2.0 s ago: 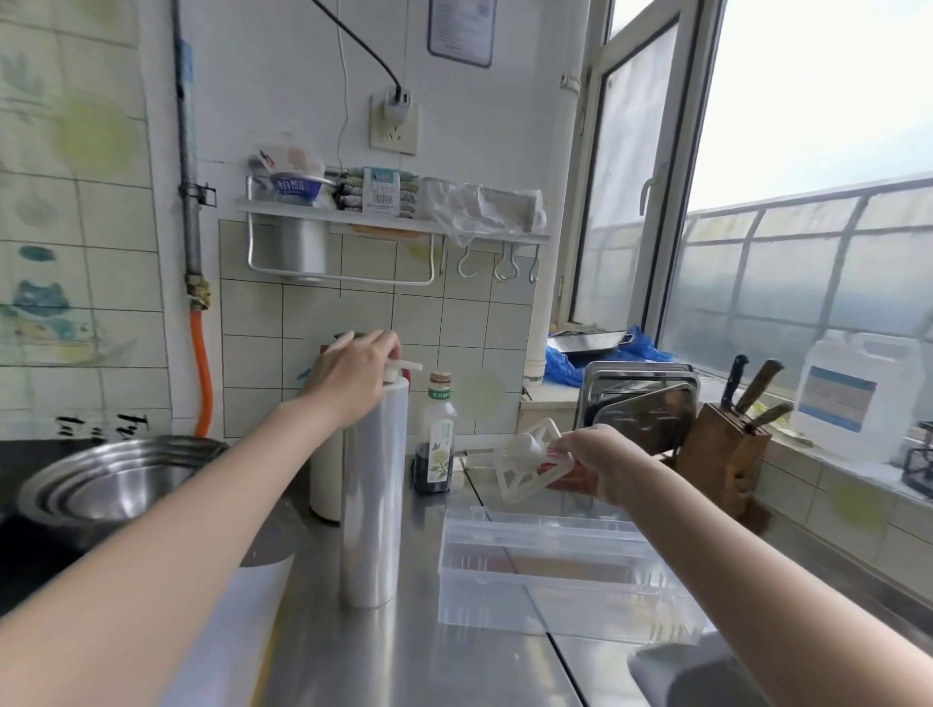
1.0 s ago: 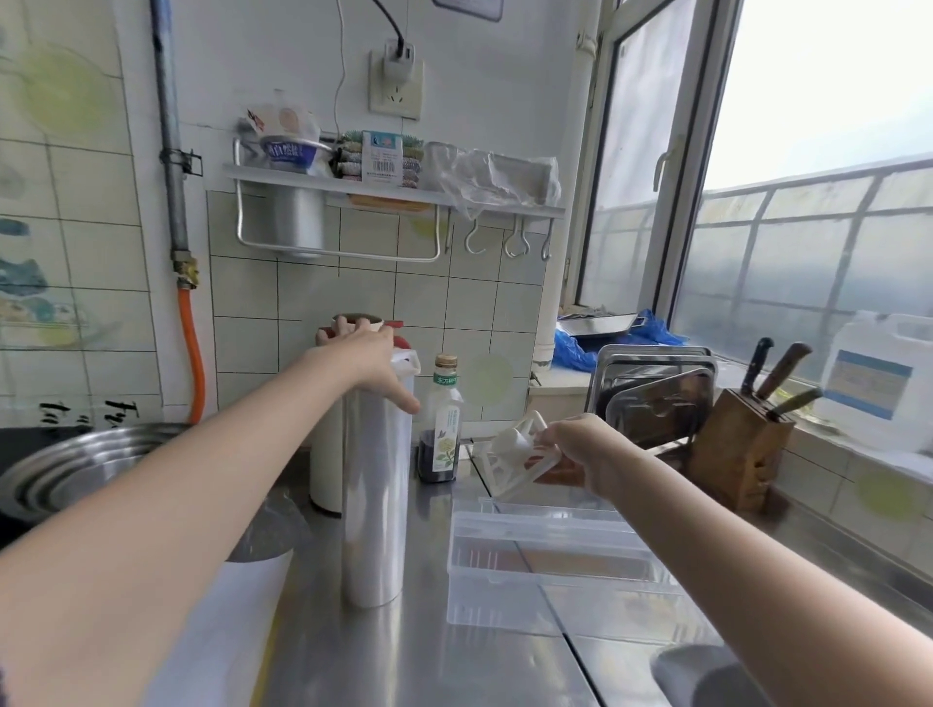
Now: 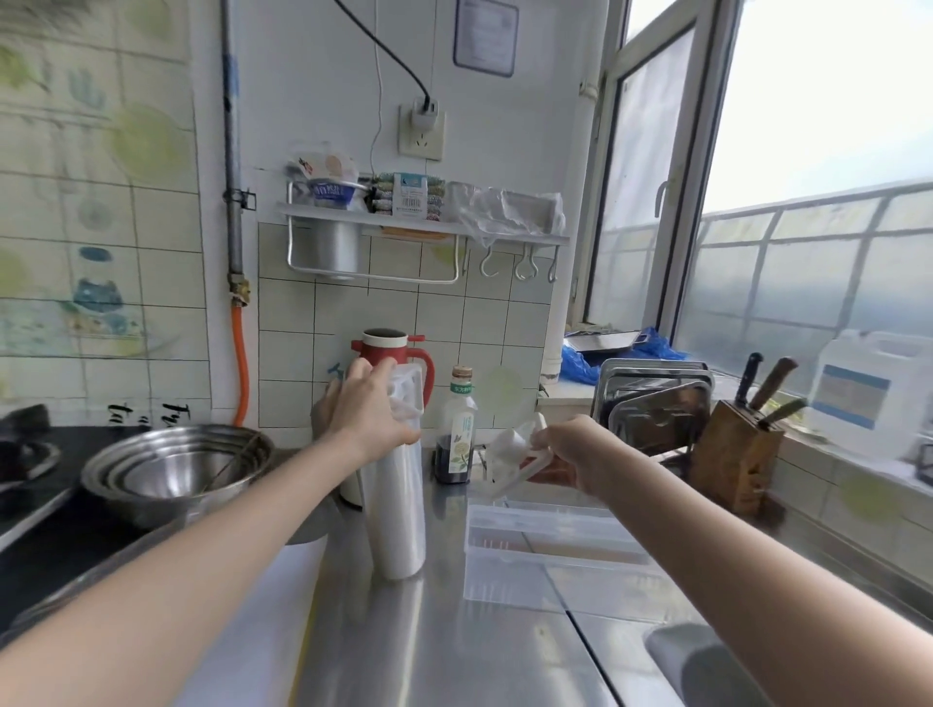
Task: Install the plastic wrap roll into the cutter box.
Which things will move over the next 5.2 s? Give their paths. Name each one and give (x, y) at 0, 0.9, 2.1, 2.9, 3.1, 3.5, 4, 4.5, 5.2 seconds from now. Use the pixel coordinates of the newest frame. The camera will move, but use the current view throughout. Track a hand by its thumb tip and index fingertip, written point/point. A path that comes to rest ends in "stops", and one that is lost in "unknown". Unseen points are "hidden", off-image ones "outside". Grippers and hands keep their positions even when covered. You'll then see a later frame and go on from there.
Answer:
plastic wrap roll: (394, 481) (498, 367) (603, 452) (595, 485) (591, 492) (589, 513) (581, 536) (575, 537) (579, 548)
white plastic roll end cap: (404, 391) (394, 289) (511, 361) (492, 440) (489, 451) (487, 474) (481, 508) (476, 519) (478, 523)
white plastic roll end cap: (515, 456) (645, 444) (706, 517) (722, 507) (710, 494) (704, 512) (690, 524) (685, 535) (699, 552)
left hand: (419, 430)/(394, 364) (459, 320)/(383, 255) (567, 384)/(504, 337) (527, 440)/(493, 415) (518, 450)/(493, 425) (513, 475)/(493, 450) (509, 509)/(484, 480) (507, 524)/(476, 490) (502, 528)/(473, 491)
right hand: (530, 447)/(532, 445) (659, 428)/(658, 426) (725, 507)/(710, 500) (718, 488)/(715, 485) (709, 485)/(708, 481) (709, 509)/(697, 506) (707, 534)/(702, 541) (705, 535)/(703, 548) (711, 547)/(707, 557)

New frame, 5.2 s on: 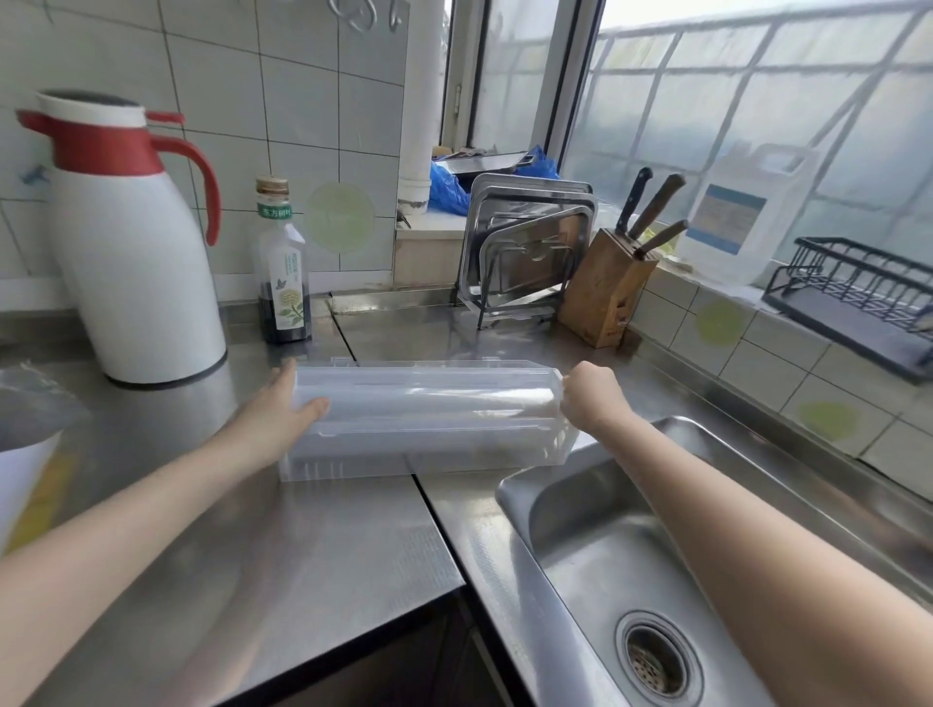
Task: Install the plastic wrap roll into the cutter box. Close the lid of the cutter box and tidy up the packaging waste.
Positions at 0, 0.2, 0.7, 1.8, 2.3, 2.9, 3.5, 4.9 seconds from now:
plastic wrap roll: (432, 404) (433, 403) (418, 413) (387, 428) stops
white plastic roll end cap: (296, 391) (299, 389) (273, 393) (221, 421) (221, 421) hidden hidden hidden
white plastic roll end cap: (561, 392) (563, 391) (548, 401) (534, 409) (534, 409) hidden hidden hidden
clear plastic cutter box: (429, 437) (429, 437) (429, 437) (380, 438) (380, 432) (379, 442) stops
left hand: (328, 394)/(291, 350) (329, 388)/(291, 354) (282, 405)/(260, 368) (229, 353)/(242, 379) (169, 336)/(210, 350) (227, 423)/(228, 380) (260, 456)/(250, 431) (250, 443)/(261, 439)
right hand: (573, 387)/(568, 397) (576, 396)/(574, 409) (562, 405)/(559, 410) (521, 364)/(515, 374) (564, 333)/(543, 350) (540, 415)/(539, 423) (500, 437)/(482, 371) (505, 432)/(490, 409)

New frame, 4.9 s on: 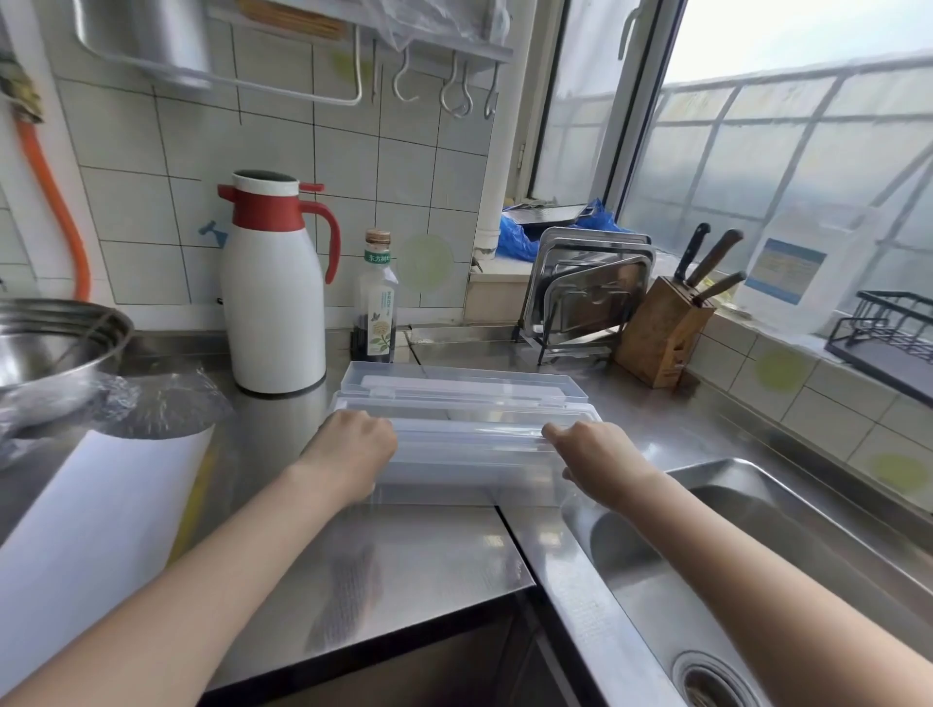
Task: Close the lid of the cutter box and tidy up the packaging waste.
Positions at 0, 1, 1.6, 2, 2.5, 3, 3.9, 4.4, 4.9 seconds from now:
left hand: (365, 443)/(371, 441) (416, 410)/(395, 430) (405, 409)/(390, 431) (406, 408)/(395, 430) (409, 410)/(393, 431) (404, 412)/(389, 435) (388, 400)/(377, 420) (346, 406)/(370, 414) (345, 405)/(365, 419)
right hand: (573, 454)/(559, 432) (533, 409)/(544, 443) (520, 409)/(524, 433) (521, 414)/(530, 431) (515, 410)/(524, 435) (524, 415)/(520, 427) (566, 405)/(549, 413) (580, 404)/(562, 411) (582, 404)/(572, 412)

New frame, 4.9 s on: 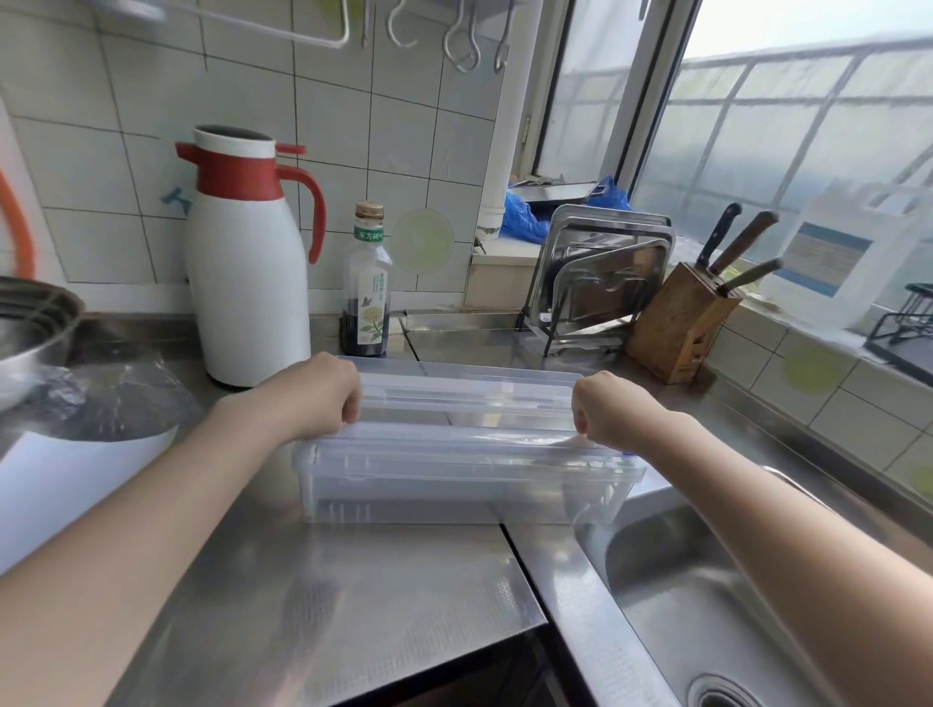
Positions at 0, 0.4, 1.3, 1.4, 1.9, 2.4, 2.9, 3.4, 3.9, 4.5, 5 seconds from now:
plastic wrap roll: (466, 452) (466, 452) (419, 453) (418, 453) (442, 451) (457, 451) (456, 455) (457, 456) stops
left hand: (327, 408)/(351, 423) (323, 398)/(332, 414) (338, 384)/(346, 395) (336, 382)/(343, 395) (410, 412)/(422, 394) (404, 413)/(409, 419) (403, 410)/(408, 418) (392, 404)/(408, 414) (392, 403)/(407, 413) (377, 411)/(404, 411) (377, 405)/(386, 415)
right hand: (601, 409)/(588, 417) (603, 411)/(587, 420) (408, 401)/(406, 412) (424, 398)/(422, 413) (434, 406)/(426, 413) (451, 413)/(442, 420) (511, 420)/(496, 426) (514, 420)/(504, 420) (549, 427)/(540, 428) (573, 412)/(557, 425) (572, 417)/(563, 431)

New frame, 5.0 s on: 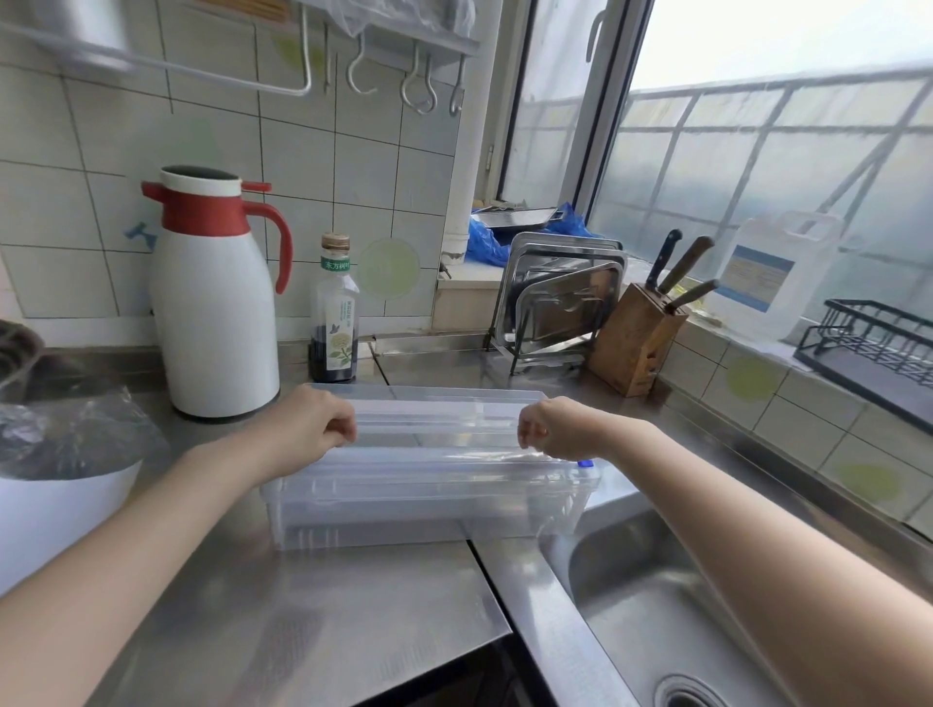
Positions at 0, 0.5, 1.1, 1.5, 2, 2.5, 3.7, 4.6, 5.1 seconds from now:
left hand: (344, 430)/(353, 439) (325, 430)/(334, 435) (307, 416)/(326, 424) (305, 416)/(320, 420) (298, 434)/(315, 440) (232, 561)/(280, 550) (305, 478)/(313, 482) (292, 365)/(316, 389) (249, 385)/(276, 411)
right hand: (532, 433)/(524, 447) (553, 439)/(544, 452) (556, 428)/(549, 427) (565, 422)/(558, 423) (588, 449)/(569, 456) (575, 487)/(561, 488) (624, 523)/(611, 547) (554, 355)/(560, 381) (574, 429)/(573, 451)

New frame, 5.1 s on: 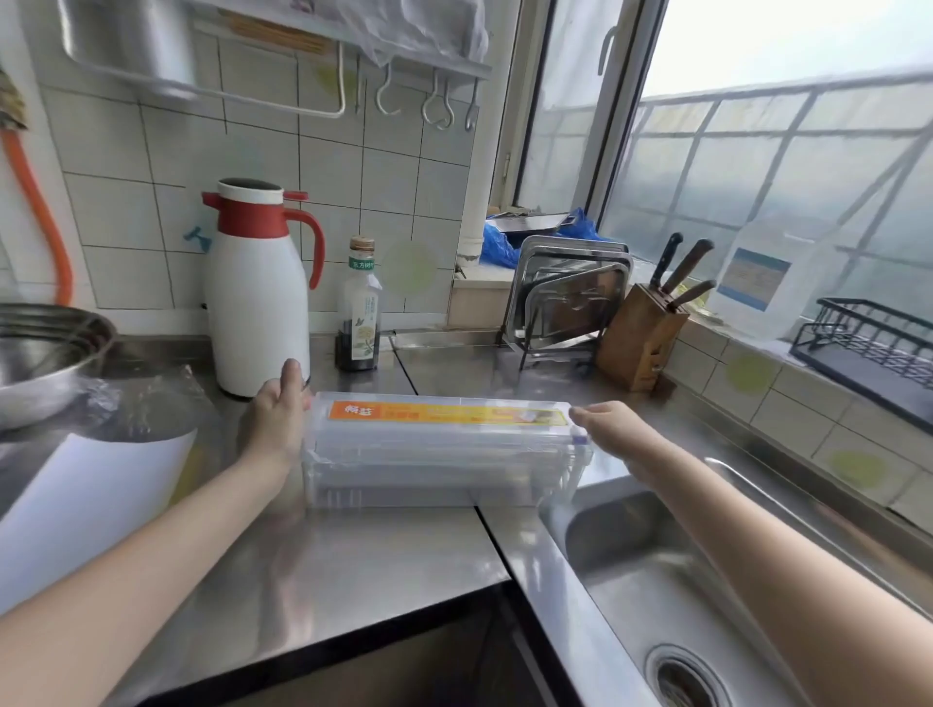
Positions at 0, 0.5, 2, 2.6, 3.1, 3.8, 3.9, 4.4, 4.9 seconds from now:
plastic wrap roll: (445, 452) (446, 451) (457, 358) (456, 375) stops
clear plastic cutter box: (445, 453) (446, 451) (457, 357) (455, 364) stops
clear packaging bag with paper label: (90, 499) (90, 499) (90, 499) (90, 499) (82, 526) (171, 523) (223, 512) (381, 502) (379, 542)
left hand: (293, 359)/(312, 385) (326, 454)/(345, 399) (391, 376)/(389, 323) (336, 443)/(334, 424) (205, 573)/(220, 513) (281, 562)/(322, 548) (316, 540)/(352, 500) (313, 524)/(350, 453) (265, 610)/(330, 527)
right hand: (570, 408)/(570, 429) (582, 464)/(574, 420) (533, 374)/(532, 342) (468, 413)/(468, 393) (422, 503)/(429, 487) (386, 583)/(381, 545) (382, 573)/(382, 547) (444, 508)/(437, 551) (428, 530)/(430, 564)

